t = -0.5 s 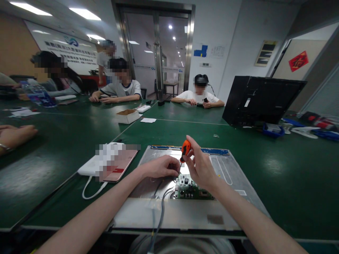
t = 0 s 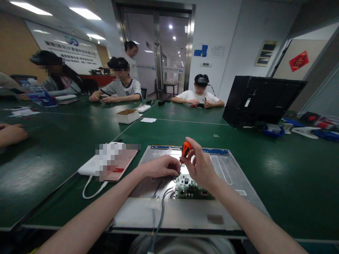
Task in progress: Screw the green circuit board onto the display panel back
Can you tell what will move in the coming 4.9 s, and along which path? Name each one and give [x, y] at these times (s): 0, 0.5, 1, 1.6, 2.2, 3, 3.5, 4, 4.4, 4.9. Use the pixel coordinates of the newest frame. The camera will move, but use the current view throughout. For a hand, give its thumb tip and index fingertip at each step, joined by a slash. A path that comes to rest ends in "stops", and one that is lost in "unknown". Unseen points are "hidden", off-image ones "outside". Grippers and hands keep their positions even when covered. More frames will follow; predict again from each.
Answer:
left hand: [178, 176]/[176, 177] [178, 178]/[176, 176] [171, 156]/[173, 157] [175, 161]/[172, 164] [170, 190]/[172, 195] [170, 193]/[176, 200] [173, 193]/[175, 199] [171, 190]/[177, 196] [174, 196]/[176, 201] [173, 195]/[176, 200]
right hand: [184, 156]/[185, 137] [187, 155]/[191, 137] [188, 154]/[192, 137] [188, 154]/[191, 137] [186, 155]/[190, 138] [184, 158]/[186, 140] [184, 158]/[186, 140] [183, 158]/[187, 141] [186, 158]/[189, 140] [188, 161]/[193, 141]

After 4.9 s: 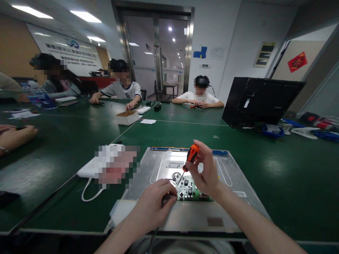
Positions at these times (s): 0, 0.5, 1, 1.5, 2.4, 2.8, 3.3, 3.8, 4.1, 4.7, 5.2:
orange and black screwdriver: [191, 157] [184, 168] [181, 169] [181, 170] [181, 171] [181, 170] [181, 169] [182, 170] [184, 167] stops
right hand: [188, 163]/[192, 143] [182, 174]/[182, 151] [180, 177]/[179, 155] [178, 177]/[178, 156] [180, 178]/[178, 157] [176, 178]/[179, 158] [179, 177]/[180, 158] [179, 177]/[180, 158] [181, 176]/[183, 157] [180, 176]/[181, 159] [178, 174]/[182, 159]

